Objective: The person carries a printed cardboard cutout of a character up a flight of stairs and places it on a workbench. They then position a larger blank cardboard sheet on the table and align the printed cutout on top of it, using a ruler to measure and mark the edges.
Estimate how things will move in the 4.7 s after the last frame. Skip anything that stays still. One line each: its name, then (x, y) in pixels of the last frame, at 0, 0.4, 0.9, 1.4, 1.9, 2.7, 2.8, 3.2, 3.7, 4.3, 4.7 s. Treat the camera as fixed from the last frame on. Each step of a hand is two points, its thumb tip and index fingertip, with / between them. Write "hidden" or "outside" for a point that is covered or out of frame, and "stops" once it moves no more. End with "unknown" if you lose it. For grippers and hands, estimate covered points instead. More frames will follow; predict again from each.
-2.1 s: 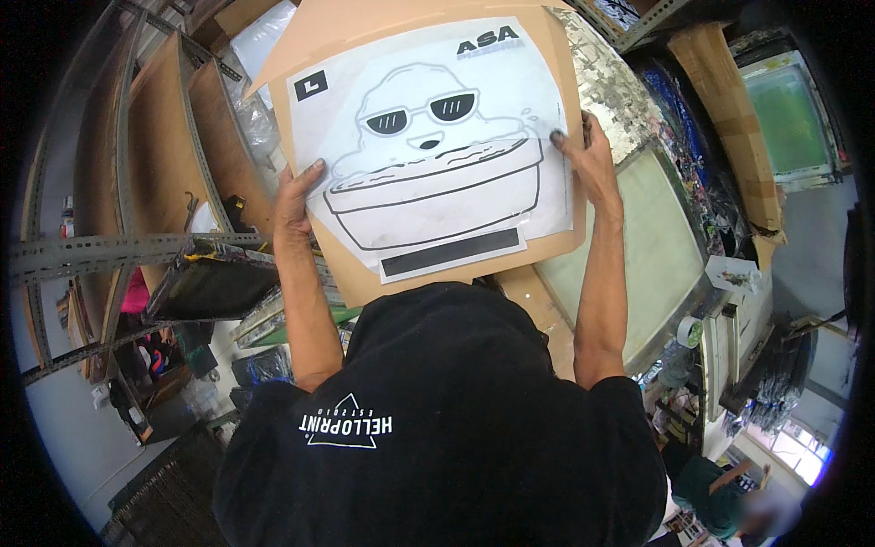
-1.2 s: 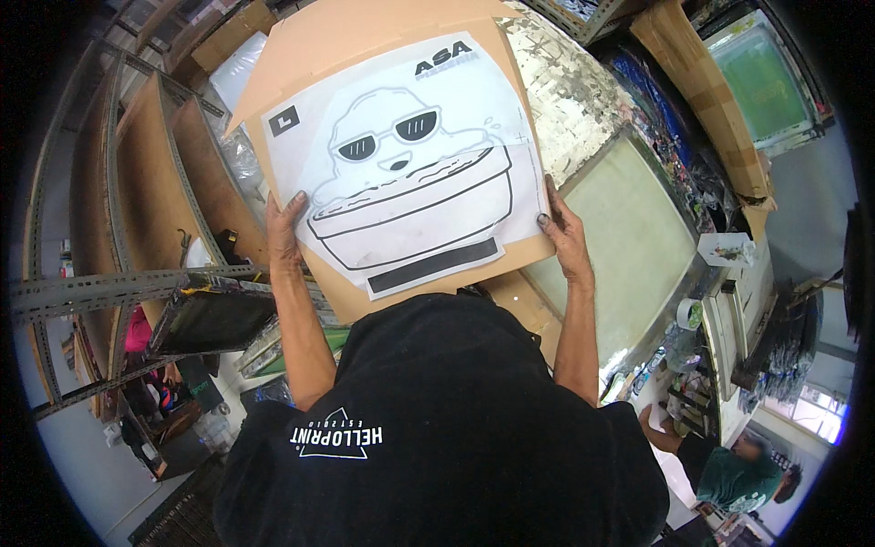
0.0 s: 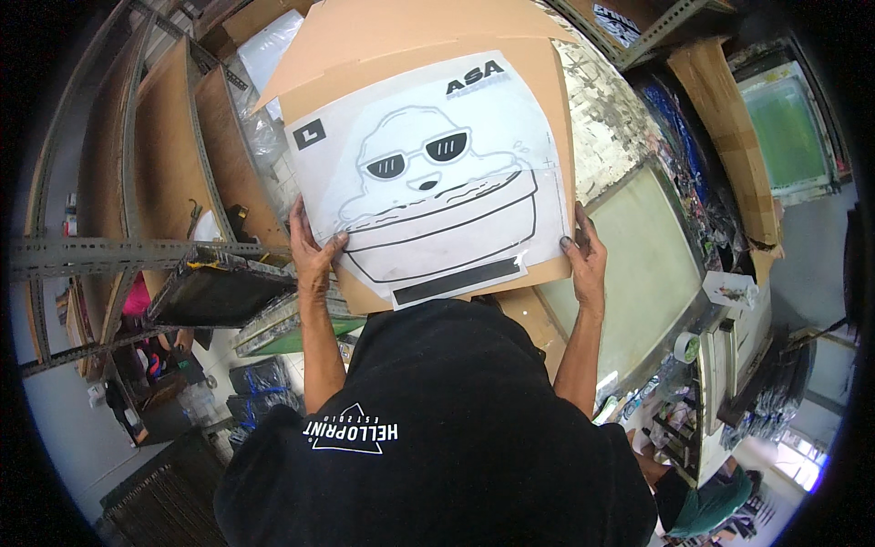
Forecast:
flat brown cardboard pizza box: (417, 52) (404, 46) (417, 49) (393, 54) (386, 56) (416, 48) (416, 47) (415, 45) (416, 46) (416, 48) (411, 25)
white printed cartoon character sheet: (431, 185) (426, 174) (432, 177) (429, 181) (428, 183) (434, 173) (433, 172) (433, 173) (435, 172) (436, 174) (435, 156)
left hand: (346, 229)/(306, 194) (332, 216)/(304, 197) (341, 224)/(320, 201) (338, 228)/(313, 206) (337, 233)/(315, 213) (343, 220)/(332, 204) (343, 221)/(331, 205) (343, 221)/(330, 206) (344, 220)/(326, 204) (345, 220)/(324, 202) (331, 206)/(311, 187)
right hand: (563, 240)/(577, 208) (559, 240)/(573, 208) (560, 244)/(573, 213) (558, 252)/(571, 221) (556, 257)/(567, 222) (560, 242)/(565, 214) (561, 242)/(565, 214) (561, 242)/(566, 215) (564, 242)/(567, 215) (562, 239)/(564, 213) (571, 234)/(572, 209)

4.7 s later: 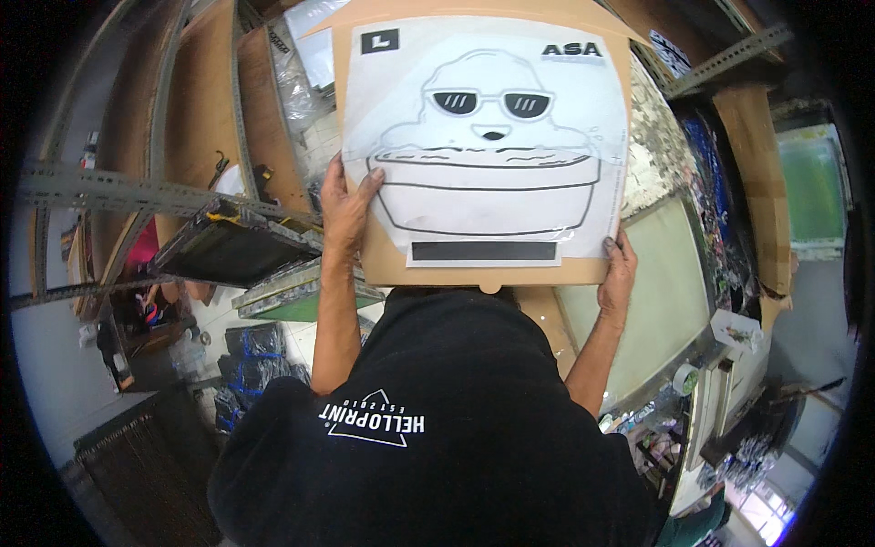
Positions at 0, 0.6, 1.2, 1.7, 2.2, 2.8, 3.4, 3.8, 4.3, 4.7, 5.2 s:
flat brown cardboard pizza box: (492, 11) (489, 284) (500, 275) (512, 4) (503, 114) (493, 163) (522, 176) (523, 177) (536, 176) stops
white printed cartoon character sheet: (492, 141) (499, 138) (502, 124) (510, 143) (501, 222) (491, 254) (514, 266) (516, 266) (524, 262) stops
left hand: (380, 171)/(360, 148) (379, 172)/(362, 148) (382, 159)/(371, 139) (389, 180)/(379, 162) (406, 241)/(397, 227) (418, 264)/(411, 249) (442, 273)/(433, 254) (447, 273)/(436, 256) (454, 269)/(444, 253) stops
right hand: (606, 242)/(609, 218) (622, 243)/(624, 219) (631, 227)/(633, 199) (638, 247)/(647, 210) (601, 302)/(609, 269) unknown

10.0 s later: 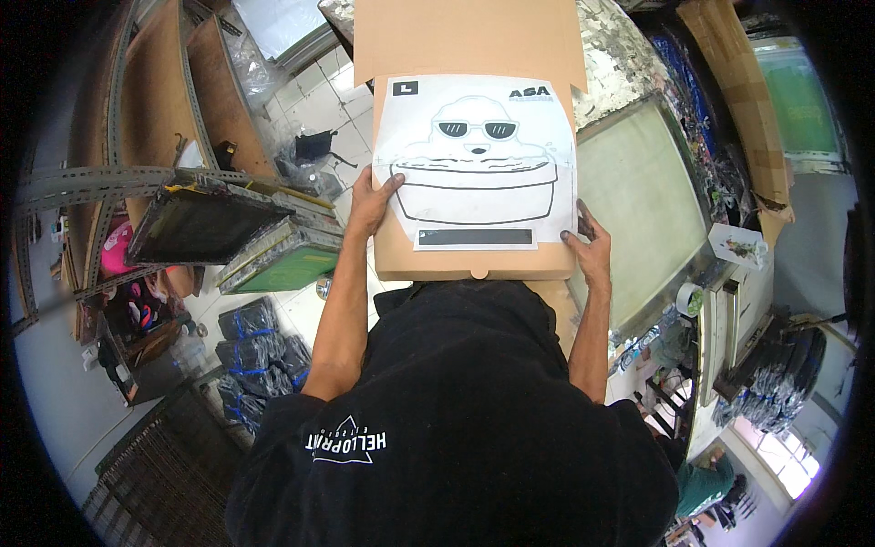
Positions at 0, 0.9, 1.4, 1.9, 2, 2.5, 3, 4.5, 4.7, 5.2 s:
flat brown cardboard pizza box: (470, 66) (466, 65) (468, 66) (469, 62) (470, 58) (488, 55) (496, 43) (503, 49) stops
white printed cartoon character sheet: (477, 157) (476, 159) (477, 160) (478, 155) (479, 153) (496, 148) (505, 134) stops
left hand: (402, 177)/(391, 167) (401, 179)/(387, 166) (403, 178)/(388, 166) (402, 176)/(390, 162) (404, 174)/(391, 160) (421, 167)/(406, 150) (430, 152)/(410, 140) (441, 177)/(406, 141) stops
right hand: (565, 237)/(578, 202) (563, 239)/(578, 204) (564, 238)/(579, 203) (566, 236)/(581, 201) (568, 236)/(583, 200) (584, 228)/(599, 195) (590, 216)/(603, 184) (589, 215)/(610, 185) (589, 212)/(607, 183) (594, 214)/(600, 189)

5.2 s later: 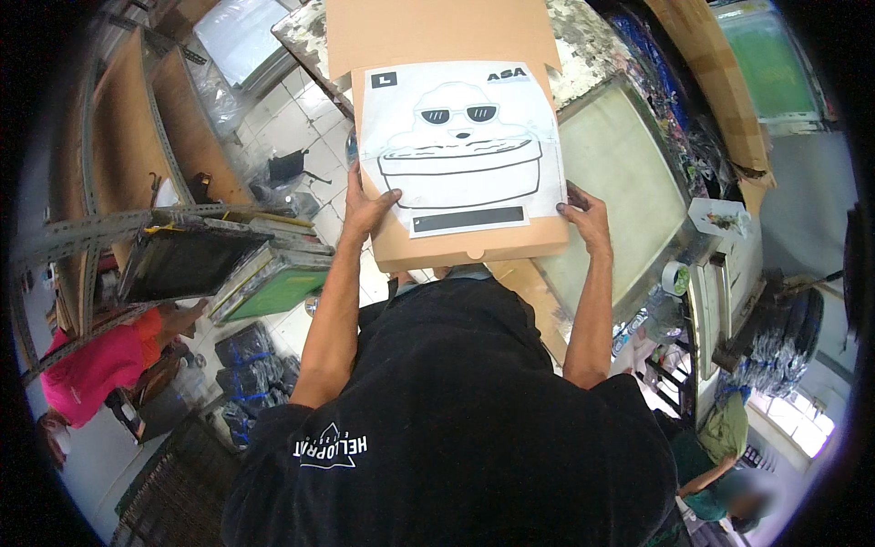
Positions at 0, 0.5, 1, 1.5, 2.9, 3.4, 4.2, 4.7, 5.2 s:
flat brown cardboard pizza box: (446, 53) (448, 53) (440, 52) (441, 53) (445, 51) (442, 52) (428, 63) stops
left hand: (400, 193)/(365, 161) (400, 195)/(362, 161) (396, 197)/(357, 163) (397, 198)/(352, 158) (400, 195)/(355, 156) (392, 192)/(345, 160) (339, 185)/(330, 175) (325, 263)/(315, 261) (337, 343)/(326, 342)
right hand: (560, 210)/(565, 183) (560, 210)/(565, 185) (559, 210)/(563, 185) (561, 212)/(564, 186) (565, 204)/(575, 183) (569, 202)/(580, 184) (582, 211)/(594, 198) (590, 227)/(603, 217) (578, 255)/(597, 241)

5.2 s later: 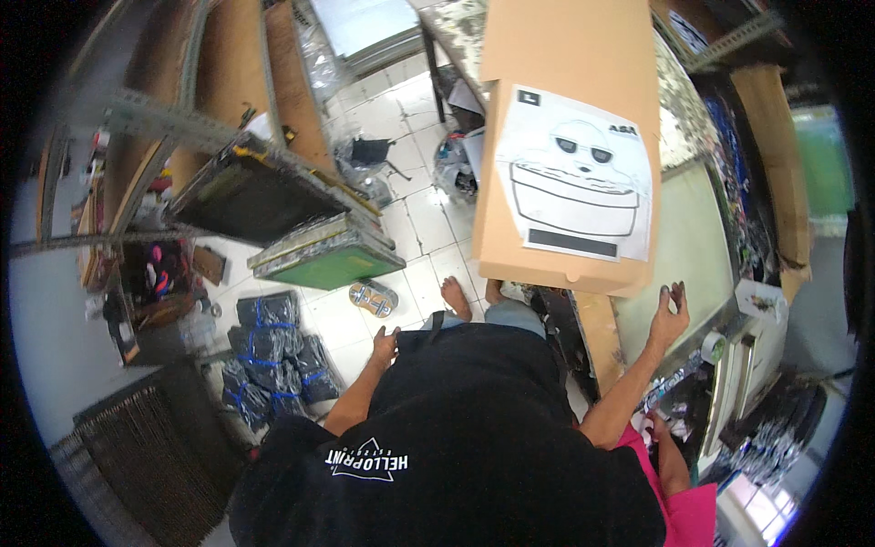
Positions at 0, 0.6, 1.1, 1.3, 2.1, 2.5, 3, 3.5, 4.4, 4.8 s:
left hand: (399, 326)/(383, 324) (379, 347)/(367, 346) (379, 373)/(379, 374) (384, 377)/(385, 380) (406, 394)/(405, 398) (358, 416)/(360, 418) (295, 446)/(300, 444) (280, 418)/(284, 418) (102, 275)/(96, 277) (105, 256)/(101, 259)
right hand: (665, 288)/(680, 281) (512, 323)/(510, 306) (447, 335)/(440, 308) (446, 320)/(438, 292) (389, 319)/(379, 299) (284, 352)/(279, 337) (219, 380)/(219, 370) (173, 346)/(175, 339) (127, 252)/(131, 248) (122, 260)/(130, 257)

